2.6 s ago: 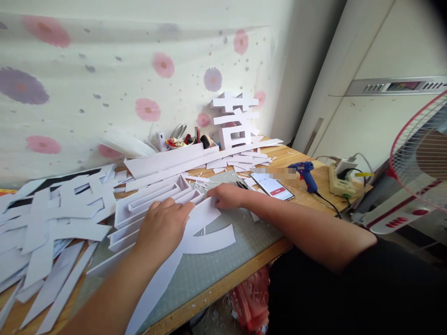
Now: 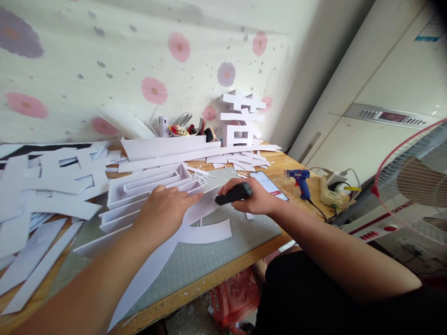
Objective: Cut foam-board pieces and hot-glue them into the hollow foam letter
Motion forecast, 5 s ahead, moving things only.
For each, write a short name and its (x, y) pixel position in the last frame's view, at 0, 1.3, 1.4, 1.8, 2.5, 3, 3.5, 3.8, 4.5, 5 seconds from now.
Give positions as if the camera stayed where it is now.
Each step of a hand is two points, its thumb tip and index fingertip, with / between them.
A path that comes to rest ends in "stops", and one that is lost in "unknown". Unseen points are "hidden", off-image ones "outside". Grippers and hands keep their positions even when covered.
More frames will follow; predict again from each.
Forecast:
white rectangular foam-board piece: (199, 207) (208, 193) (209, 194) (216, 200) (204, 236) (202, 226) (194, 200) (195, 202) (190, 204) (192, 207)
black utility knife: (234, 194) (239, 201) (239, 201) (239, 201) (239, 201) (239, 201) (239, 193) (239, 166) (220, 199) (220, 188)
thin white foam offcut strip: hidden hidden hidden hidden (226, 205) (228, 174) hidden hidden hidden hidden
left hand: (177, 202)/(202, 195) (188, 194)/(201, 182) (190, 194)/(200, 182) (199, 200)/(203, 193) (212, 228)/(222, 222) (211, 217)/(220, 214) (191, 201)/(209, 192) (210, 212)/(202, 189) (206, 218)/(191, 188) (208, 219)/(194, 189)
right hand: (237, 204)/(224, 197) (237, 188)/(228, 189) (237, 178)/(228, 179) (232, 167)/(233, 181) (215, 183)/(218, 202) (227, 157)/(223, 171) (231, 190)/(232, 177) (235, 180)/(232, 176) (224, 196)/(222, 198) (223, 189)/(220, 188)

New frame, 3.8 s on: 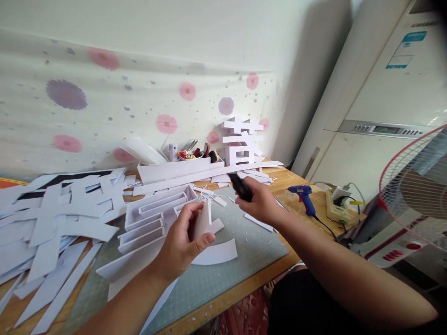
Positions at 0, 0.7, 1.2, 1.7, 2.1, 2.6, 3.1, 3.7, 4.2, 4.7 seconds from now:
black utility knife: (240, 187) (224, 218) (224, 208) (228, 194) (230, 213) (224, 221) (225, 228) (229, 208) (221, 214) (222, 213)
left hand: (215, 231)/(208, 209) (212, 237)/(199, 209) (214, 237)/(201, 210) (215, 234)/(203, 207) (213, 240)/(204, 208) (212, 239)/(203, 209) (210, 236)/(201, 209) (209, 231)/(199, 206) (210, 232)/(199, 209) (212, 236)/(201, 211)
right hand: (238, 200)/(234, 195) (228, 215)/(226, 217) (227, 208)/(224, 208) (221, 201)/(228, 197) (226, 208)/(234, 220) (222, 215)/(233, 226) (223, 223)/(237, 233) (225, 214)/(219, 207) (227, 210)/(221, 209) (226, 210)/(221, 208)

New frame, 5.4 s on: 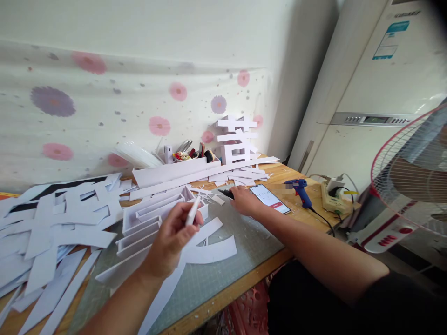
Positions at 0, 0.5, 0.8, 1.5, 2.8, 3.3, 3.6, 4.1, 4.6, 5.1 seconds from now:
white rectangular foam-board piece: (193, 212) (188, 227) (187, 231) (190, 233) (196, 227) (196, 223) (193, 223) (195, 226) (195, 230) (197, 230)
black utility knife: (228, 194) (235, 205) (235, 205) (225, 203) (225, 211) (223, 197) (223, 217) (225, 218) (225, 213) (226, 213)
left hand: (197, 224)/(200, 209) (179, 202)/(200, 204) (192, 209)/(200, 208) (186, 210)/(206, 214) (208, 239)/(203, 211) (208, 235)/(203, 210) (205, 233)/(201, 209) (208, 239)/(204, 212) (209, 240)/(204, 213) (209, 243)/(205, 215)
right hand: (232, 199)/(231, 193) (249, 182)/(247, 179) (295, 174)/(292, 175) (229, 202)/(227, 195) (228, 220)/(226, 214) (221, 199)/(227, 205) (225, 225)/(225, 219) (229, 225)/(227, 219) stops

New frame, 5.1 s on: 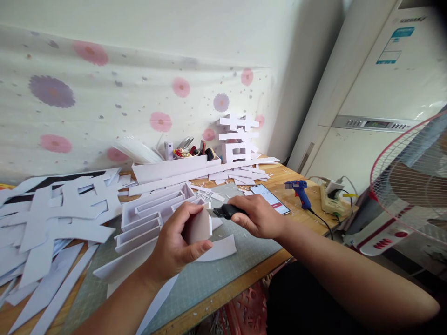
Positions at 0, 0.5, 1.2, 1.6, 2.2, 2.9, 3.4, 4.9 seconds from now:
white rectangular foam-board piece: (198, 227) (196, 226) (186, 227) (186, 223) (186, 223) (186, 232) (186, 233) hidden
blue hot glue gun: (298, 189) (298, 189) (298, 189) (298, 189) (295, 174) (242, 201) (244, 204) (234, 230)
left hand: (211, 240)/(206, 212) (209, 239)/(204, 210) (178, 197)/(202, 203) (195, 213)/(199, 200) (192, 206)/(194, 197) (189, 201)/(193, 222) (189, 202)/(193, 221) unknown
right hand: (232, 221)/(230, 216) (231, 220)/(228, 214) (234, 198)/(231, 187) (311, 178)/(308, 174) (291, 177)/(291, 178) (233, 217)/(237, 216) (232, 220)/(240, 217) (231, 244)/(246, 241)

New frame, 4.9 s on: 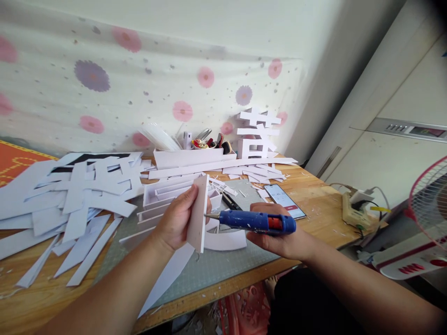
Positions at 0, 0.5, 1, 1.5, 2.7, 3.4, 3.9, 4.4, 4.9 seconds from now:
white rectangular foam-board piece: hidden (197, 210) (196, 210) (195, 210) (198, 212) (209, 227) (191, 204) (195, 212) (209, 202)
blue hot glue gun: (257, 222) (256, 232) (255, 231) (256, 238) (258, 228) (280, 201) (288, 190) (285, 186) (295, 184)
right hand: (247, 236)/(262, 237) (249, 246)/(261, 245) (248, 247)/(259, 246) (252, 251)/(263, 250) (251, 244)/(265, 243) (268, 221)/(266, 218) (275, 209)/(273, 207) (272, 202)/(271, 200) (281, 200)/(280, 198)

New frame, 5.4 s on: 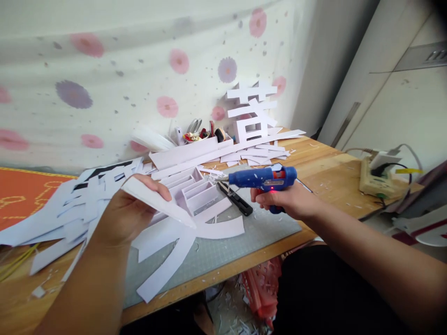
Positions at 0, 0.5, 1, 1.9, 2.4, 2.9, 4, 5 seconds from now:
white rectangular foam-board piece: (158, 202) (139, 228) (131, 235) (129, 230) (128, 241) (123, 242) (167, 202) (197, 205)
blue hot glue gun: (263, 178) (231, 205) (230, 205) (233, 218) (231, 213) (231, 210) (331, 165) (294, 172)
left hand: (154, 192)/(157, 189) (119, 223)/(137, 212) (98, 235)/(130, 217) (102, 230)/(128, 214) (100, 240)/(130, 223) (94, 243)/(125, 225) (159, 196)/(155, 189) (170, 203)/(172, 206)
right hand: (256, 200)/(257, 201) (230, 227)/(233, 223) (227, 227)/(231, 221) (232, 245)/(238, 236) (229, 238)/(235, 229) (229, 235)/(234, 227) (332, 155)/(346, 149) (217, 195)/(213, 198)

